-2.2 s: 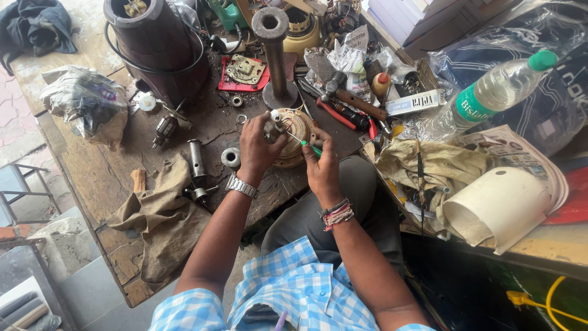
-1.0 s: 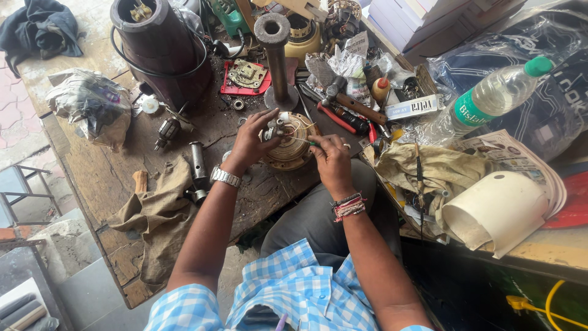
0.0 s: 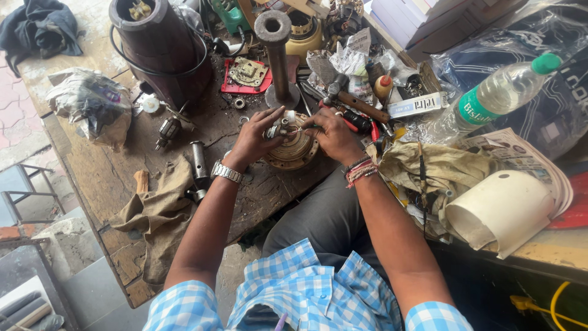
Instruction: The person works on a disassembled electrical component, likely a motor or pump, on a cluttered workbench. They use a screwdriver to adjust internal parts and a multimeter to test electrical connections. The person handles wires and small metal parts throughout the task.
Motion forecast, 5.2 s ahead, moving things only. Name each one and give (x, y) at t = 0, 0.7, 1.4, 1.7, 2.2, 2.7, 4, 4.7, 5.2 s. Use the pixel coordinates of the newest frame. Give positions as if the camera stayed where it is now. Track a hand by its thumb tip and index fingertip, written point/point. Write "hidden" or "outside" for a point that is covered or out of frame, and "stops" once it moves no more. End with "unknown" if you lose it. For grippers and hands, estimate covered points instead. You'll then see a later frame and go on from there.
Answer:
green-handled screwdriver: (309, 128) (311, 127) (308, 149) (307, 149) (304, 149) (302, 144) (301, 135) (308, 128) (344, 126)
left hand: (283, 141)/(284, 106) (284, 144)/(288, 108) (286, 137)/(273, 114) (286, 138)/(273, 113) (286, 138)/(273, 114) (287, 137)/(277, 113) (282, 141)/(285, 106) (283, 145)/(290, 111) (285, 139)/(277, 113)
right hand: (304, 132)/(305, 125) (307, 134)/(307, 127) (309, 152)/(312, 147) (305, 149)/(306, 146) (307, 143)/(303, 154) (302, 143)/(304, 137) (302, 140)/(300, 131) (303, 133)/(301, 128) (342, 131)/(344, 121)

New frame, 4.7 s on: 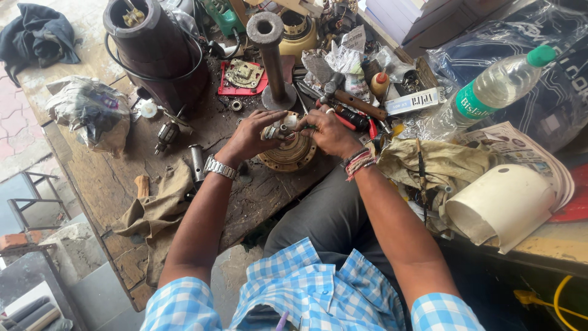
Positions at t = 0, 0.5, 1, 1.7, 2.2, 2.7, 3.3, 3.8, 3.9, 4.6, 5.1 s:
green-handled screwdriver: (305, 128) (340, 125) hidden hidden hidden (321, 130) stops
crumpled newspaper piece: (341, 64) (341, 64) (341, 64) (341, 64) (341, 64) (339, 61) (327, 78) (329, 77) (329, 70) stops
left hand: (281, 146)/(287, 111) (283, 139)/(274, 114) (284, 140)/(278, 111) (282, 144)/(279, 114) (293, 145)/(279, 108) (300, 144)/(278, 111) (299, 146)/(279, 112) (296, 147)/(275, 113) (297, 147)/(275, 113) (299, 146)/(269, 112) (289, 160)/(299, 158)
right hand: (300, 133)/(299, 128) (340, 130)/(341, 119) (321, 118)/(313, 105) (316, 131)/(321, 133) (322, 130)/(325, 125) (334, 84)/(345, 68) (318, 115)/(317, 101) (324, 116)/(312, 101) (317, 118)/(305, 104) (374, 143)/(384, 124) (315, 157)/(316, 143)

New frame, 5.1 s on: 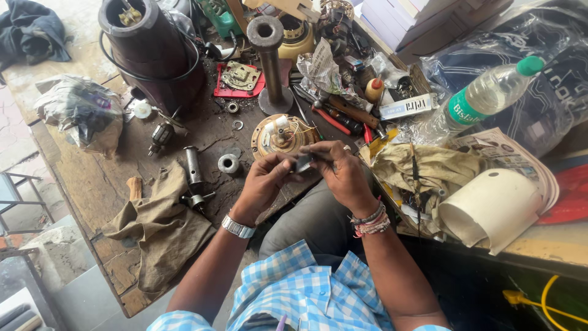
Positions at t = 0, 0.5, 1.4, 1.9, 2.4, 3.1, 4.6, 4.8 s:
tape roll with cardboard core: (302, 163) (298, 155) (300, 156) (288, 167) (290, 156) hidden hidden hidden
piece of black electrical tape: hidden hidden (313, 160) (317, 165) (319, 158) hidden (315, 167) (331, 150)
left hand: (286, 163)/(296, 160) (302, 173)/(297, 165) (304, 170)/(295, 165) (298, 174)/(290, 166) (299, 157)/(297, 154) (304, 185)/(297, 173) (281, 179)/(277, 171) (270, 191)/(270, 169)
right hand: (312, 160)/(313, 146) (313, 163)/(312, 149) (323, 162)/(319, 161) (329, 159)/(324, 157) (330, 156)/(325, 153) (301, 189)/(302, 178) (310, 179)/(307, 162) (319, 152)/(327, 133)

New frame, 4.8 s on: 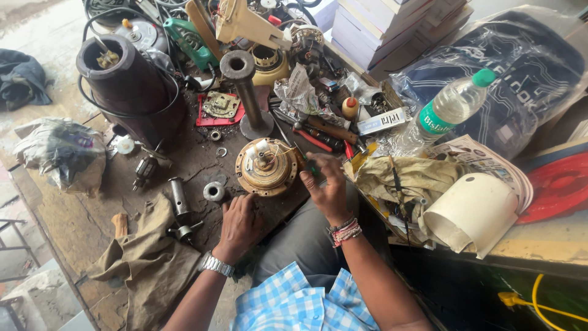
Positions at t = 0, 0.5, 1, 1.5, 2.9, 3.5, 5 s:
piece of black electrical tape: (313, 169) (301, 155) (304, 147) (304, 144) (303, 151) (293, 150) (292, 147)
left hand: (259, 215)/(256, 192) (286, 157)/(288, 135) (284, 157)/(285, 148) (281, 152)/(284, 146) stops
right hand: (301, 172)/(308, 154) (300, 166)/(322, 134) (295, 152)/(314, 125) (327, 148)/(310, 131) (290, 152)/(304, 145) (292, 155)/(292, 148) (291, 153)/(290, 146)

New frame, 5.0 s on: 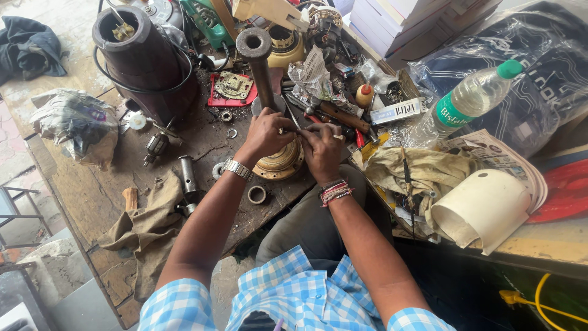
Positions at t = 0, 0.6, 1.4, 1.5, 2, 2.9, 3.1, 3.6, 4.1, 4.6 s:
right hand: (301, 139)/(301, 131) (306, 138)/(308, 132) (307, 131)/(312, 126) (303, 140)/(304, 134) (297, 143)/(301, 141) (303, 137)/(308, 135) (303, 137)/(302, 132) (300, 137)/(305, 128) stops

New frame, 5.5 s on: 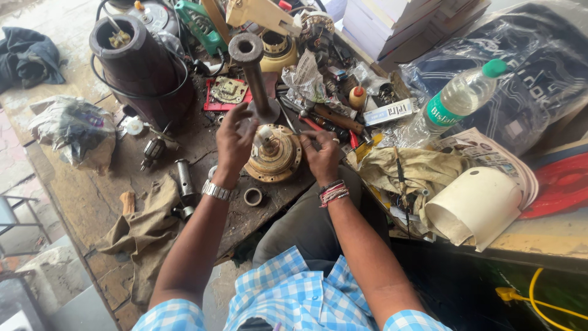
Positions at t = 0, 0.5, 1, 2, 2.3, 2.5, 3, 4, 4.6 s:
piece of black electrical tape: (305, 137) (314, 139) (307, 140) (294, 143) (294, 143) (294, 143) (295, 140) (297, 139) (301, 142)
left hand: (257, 121)/(248, 103) (256, 156)/(244, 131) (257, 152)/(259, 130) (271, 157)/(277, 125) (273, 155)/(270, 127) (272, 155)/(271, 128) (271, 156)/(279, 128) (271, 159)/(276, 118) (270, 155)/(266, 128)
right hand: (302, 136)/(305, 134) (305, 134)/(308, 129) (281, 154)/(297, 124) (285, 149)/(288, 134) (285, 147)/(288, 136) (286, 147)/(287, 137) (290, 143)/(288, 133) (291, 141)/(290, 133) (293, 147)/(294, 134)

